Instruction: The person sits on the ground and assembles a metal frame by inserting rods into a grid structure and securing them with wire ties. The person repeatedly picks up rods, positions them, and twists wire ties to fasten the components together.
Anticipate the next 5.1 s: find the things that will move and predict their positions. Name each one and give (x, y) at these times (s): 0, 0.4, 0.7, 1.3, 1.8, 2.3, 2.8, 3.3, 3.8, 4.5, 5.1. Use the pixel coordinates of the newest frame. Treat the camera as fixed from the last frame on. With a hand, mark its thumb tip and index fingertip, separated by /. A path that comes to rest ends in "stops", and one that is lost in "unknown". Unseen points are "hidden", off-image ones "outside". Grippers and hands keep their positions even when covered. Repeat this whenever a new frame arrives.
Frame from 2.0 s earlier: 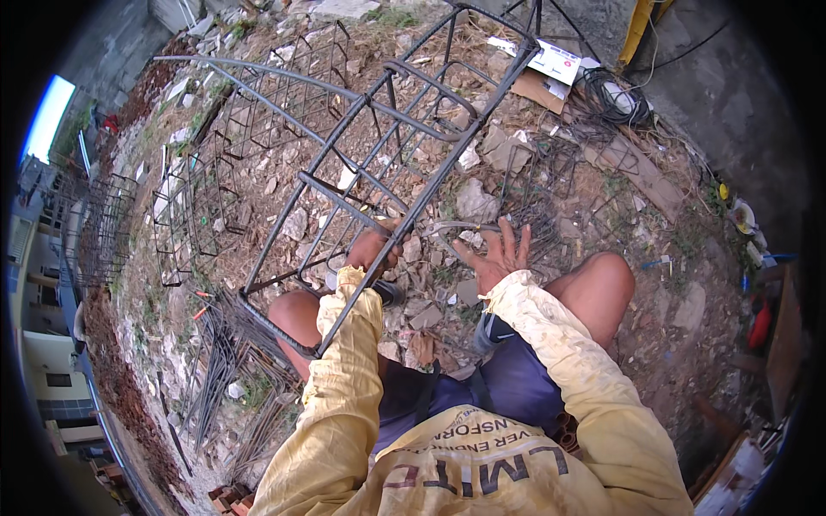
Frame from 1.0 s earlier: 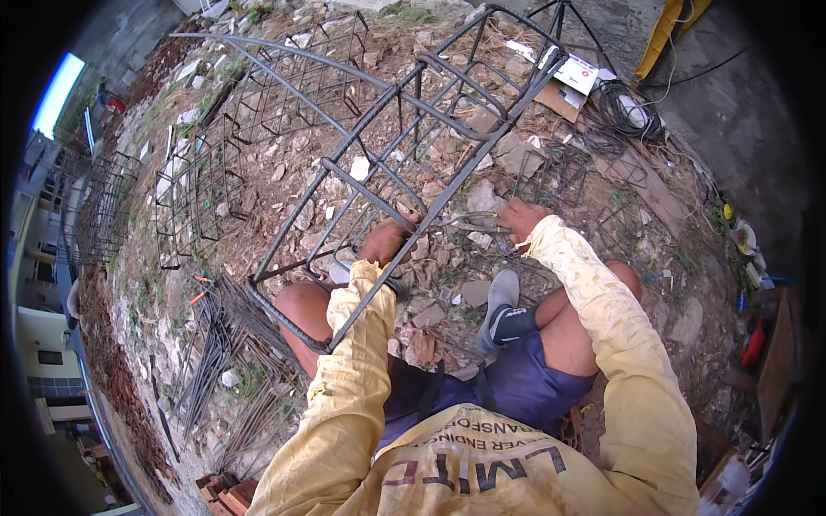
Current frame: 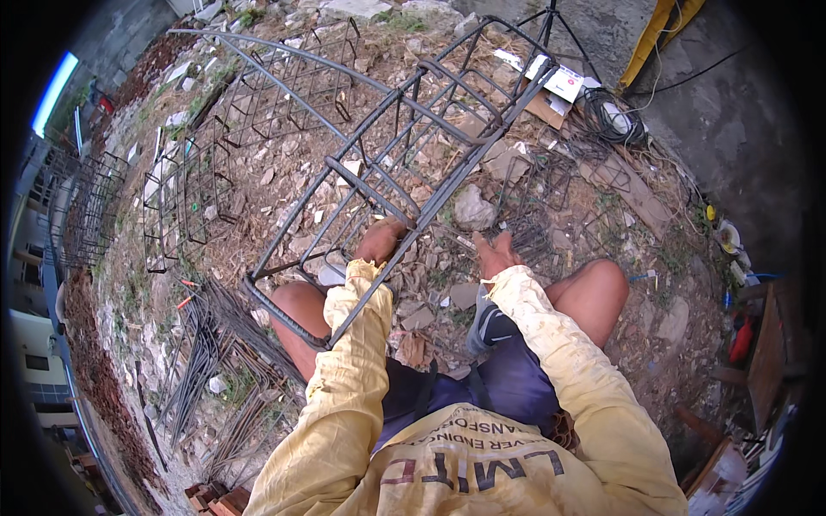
metal pincer pliers: (465, 241) (469, 231) (466, 255) (469, 221) (460, 239) (464, 239) (466, 240) (467, 224) (465, 223) (467, 240) (465, 223)
left hand: (402, 235)/(406, 227) (404, 233)/(412, 229) (405, 234)/(414, 232) (402, 221)/(411, 227) (399, 218)/(406, 227) (400, 223)/(410, 221) (400, 216)/(408, 229) (412, 211)/(405, 231) (418, 214)/(401, 235) (420, 220)/(406, 234) (415, 213)/(401, 233)
right hand: (484, 265)/(476, 237) (479, 243)/(490, 236) (474, 273)/(474, 272) (490, 233)/(487, 209) (475, 266)/(483, 261) (486, 265)/(490, 247) (478, 264)/(486, 251) (489, 246)/(496, 217) (486, 233)/(500, 218) (489, 266)/(489, 249) (492, 233)/(494, 214)

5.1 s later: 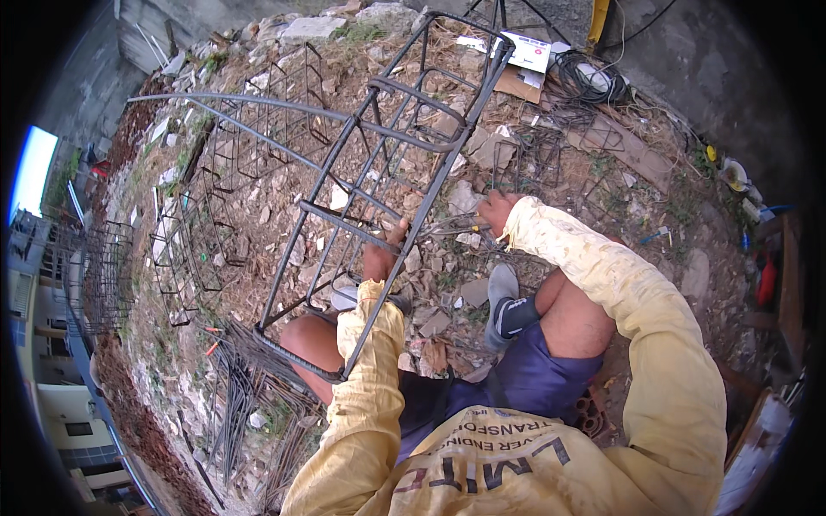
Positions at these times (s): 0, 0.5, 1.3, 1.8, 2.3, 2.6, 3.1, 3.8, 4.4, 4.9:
rebar grid cage: (383, 188) (387, 186) (385, 186) (374, 191) (376, 187) (379, 184) (377, 191) (379, 186) (382, 190) (384, 215)
metal pincer pliers: (458, 224) (464, 230) (464, 242) (459, 247) (455, 232) (458, 237) (454, 240) (459, 246) (488, 235) (482, 299)
thin tie wire: hidden hidden hidden hidden hidden hidden hidden hidden (381, 233) (443, 296)
left hand: (406, 225)/(398, 247) (405, 224)/(405, 249) (406, 226)/(406, 235) (397, 254)/(395, 226) (397, 221)/(400, 239) (401, 220)/(407, 230) (409, 226)/(405, 236) (407, 226)/(405, 235) (386, 236)/(390, 245) (464, 299)/(472, 293)
right hand: (487, 229)/(486, 210) (487, 238)/(494, 228) (480, 248)/(489, 257) (474, 241)/(488, 263) (486, 255)/(483, 216) (478, 250)/(482, 240) (473, 254)/(484, 240) (474, 257)/(483, 254) (483, 250)/(499, 249) (502, 315)/(509, 301)

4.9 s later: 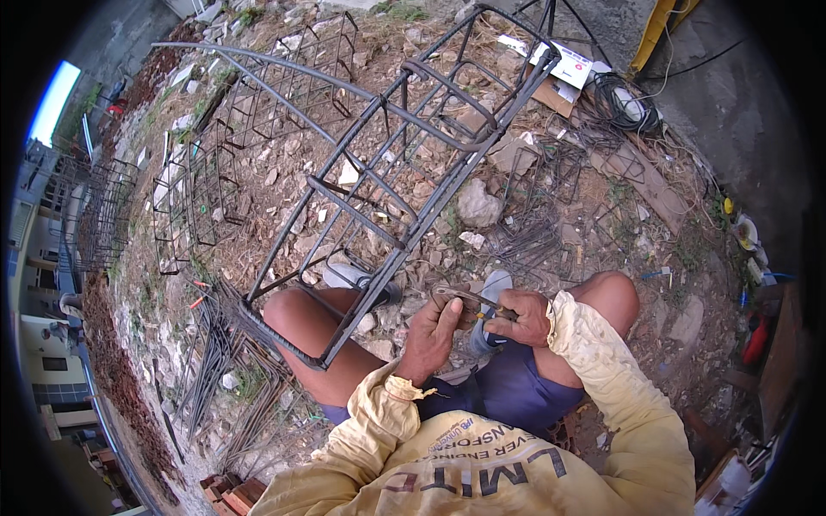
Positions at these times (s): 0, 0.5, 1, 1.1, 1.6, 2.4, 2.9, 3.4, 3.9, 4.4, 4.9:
rebar grid cage: (394, 181) (394, 181) (394, 181) (394, 181) (394, 181) (394, 181) (418, 203) (421, 244) (383, 237) (340, 214) (337, 229)
metal pincer pliers: (475, 304) (482, 309) (603, 205) (655, 192) (592, 227) (562, 190) outside (277, 31) outside (409, 147) (452, 205)
long bent rebar rod: (303, 116) (303, 116) (303, 116) (303, 116) (303, 116) (303, 116) (303, 116) (285, 105) (256, 106) (312, 87) (351, 79)
long bent rebar rod: (316, 74) (316, 74) (316, 74) (316, 74) (316, 74) (316, 74) (316, 74) (280, 37) (245, 1) (389, 11) (503, 34)
thin tie wire: (436, 294) (441, 312) (534, 323) (541, 316) (504, 324) (512, 167) (335, 81) (237, 59) (180, 35) hidden hidden
left hand: (458, 302)/(467, 297) (422, 322)/(421, 302) (457, 347)/(462, 332) (464, 344)/(470, 331) (468, 357)/(486, 344) (421, 464)/(457, 419) (246, 294)/(296, 281) (320, 277)/(324, 289) (319, 297)/(318, 309) (340, 278)/(340, 290) (303, 215)/(291, 215)
right hand: (492, 325)/(502, 311) (500, 313)/(514, 303) (596, 215)/(605, 191) (638, 198)/(641, 172) (558, 279)/(561, 238) (530, 205)/(544, 202) outside (256, 36)/(268, 44) outside/(214, 4) (391, 143)/(396, 157) (441, 196)/(440, 199)

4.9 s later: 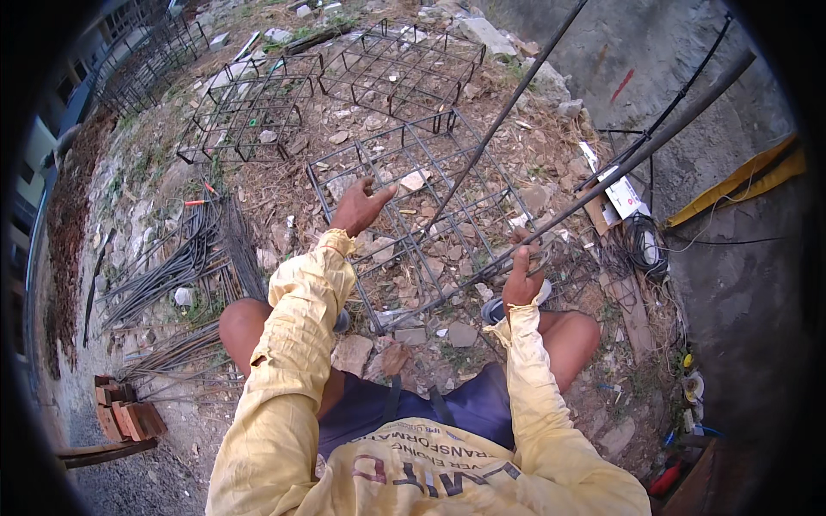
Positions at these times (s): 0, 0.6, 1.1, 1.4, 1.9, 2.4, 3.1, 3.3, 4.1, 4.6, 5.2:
metal pincer pliers: (529, 258) (600, 161) (604, 161) (606, 152) (549, 170) (561, 175) (536, 189) (528, 204) (529, 203) (578, 280) (368, 318)
long bent rebar rod: (503, 116) (508, 126) (488, 122) (449, 116) (520, 122) (508, 122) (495, 119) (497, 115) (486, 127) stops
long bent rebar rod: (626, 165) (627, 173) (646, 177) (644, 169) (618, 176) (627, 177) (616, 176) (606, 164) (597, 171) (601, 201) (601, 201)
thin tie wire: hidden (564, 131) (550, 133) (550, 129) (564, 146) hidden hidden hidden (527, 177) (345, 249) (323, 335)
left hand: (397, 192)/(373, 184) outside/(588, 8) outside outside outside/(551, 4) outside outside/(521, 18) (557, 3)/(541, 24) (497, 192)/(499, 205) (336, 252)/(351, 265) (311, 348)/(318, 348)
right hand: (527, 248)/(520, 249) (571, 160)/(576, 159) (601, 178)/(610, 161) (601, 177)/(613, 160) (572, 196)/(582, 181) (581, 193)/(591, 175) (571, 203)/(577, 196) (558, 204)/(560, 188) (543, 200)/(549, 173) (564, 252)/(573, 237) (349, 328)/(353, 311)

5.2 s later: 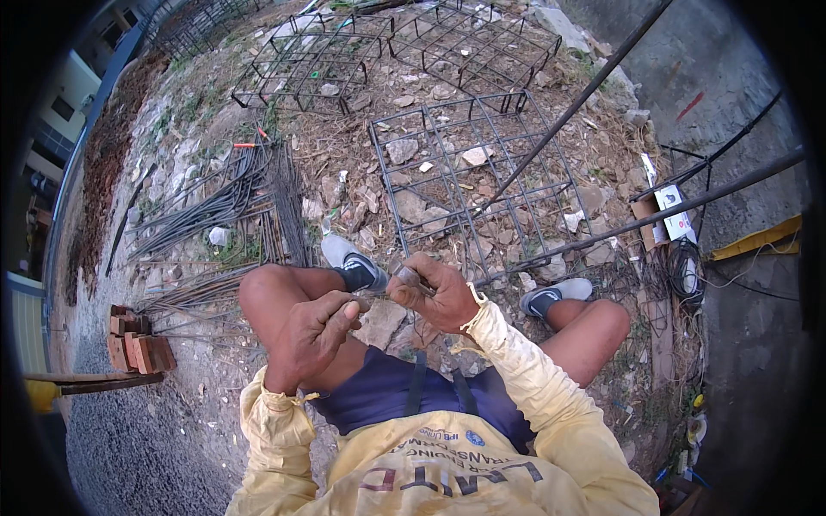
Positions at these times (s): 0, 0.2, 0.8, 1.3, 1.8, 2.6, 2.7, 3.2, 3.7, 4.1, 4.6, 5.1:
rebar grid cage: (475, 187) (475, 187) (475, 187) (475, 187) (475, 187) (485, 210) (487, 211) (459, 179) stops
metal pincer pliers: (419, 284) (426, 300) (469, 315) (471, 316) (479, 313) (518, 278) (523, 267) (501, 213) (482, 171) hidden hidden hidden
long bent rebar rod: (574, 110) (574, 110) (574, 110) (556, 133) (561, 145) (642, 121) (655, 136) (538, 246) stops
long bent rebar rod: (671, 210) (671, 210) (671, 210) (671, 210) (671, 210) (694, 292) (691, 300) (691, 325) hidden hidden hidden hidden
left hand: (353, 305)/(360, 307) (342, 301)/(353, 303) (413, 220)/(403, 177) (612, 45)/(612, 83) (600, 63)/(595, 110) (621, 123)/(597, 177) (623, 130)/(609, 183) (463, 164)/(454, 174) (432, 234)/(432, 222) (422, 237)/(425, 231) (422, 232)/(418, 227) (447, 235)/(449, 235)
right hand: (397, 291)/(403, 274) (406, 300)/(399, 300) (446, 306)/(441, 307) (455, 311)/(450, 311) (464, 298)/(459, 299) (528, 263)/(518, 271) (528, 253)/(519, 262) (532, 202)/(535, 201) (489, 183)/(492, 179) (496, 212)/(500, 216) (474, 205)/(481, 204) (475, 199)/(478, 197)

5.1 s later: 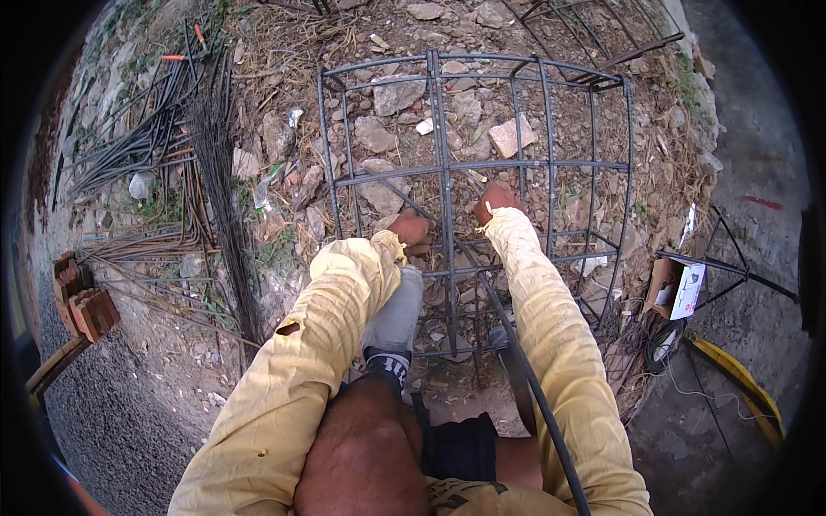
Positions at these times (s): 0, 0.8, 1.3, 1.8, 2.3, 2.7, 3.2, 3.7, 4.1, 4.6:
left hand: (430, 235)/(434, 229) (433, 218)/(439, 202) (431, 220)/(433, 209) (434, 212)/(429, 209) (424, 216)/(421, 216) (420, 219)/(417, 209) (422, 216)/(423, 196) (436, 228)/(431, 214) (423, 232)/(414, 230) (414, 239)/(413, 236)
right hand: (487, 202)/(492, 196) (480, 214)/(479, 217) (479, 227)/(481, 223) (477, 220)/(477, 221) (462, 225)/(467, 218) (458, 221)/(465, 209) (448, 218)/(454, 207) (467, 234)/(471, 231) (477, 235)/(477, 232) (468, 220)/(471, 221)

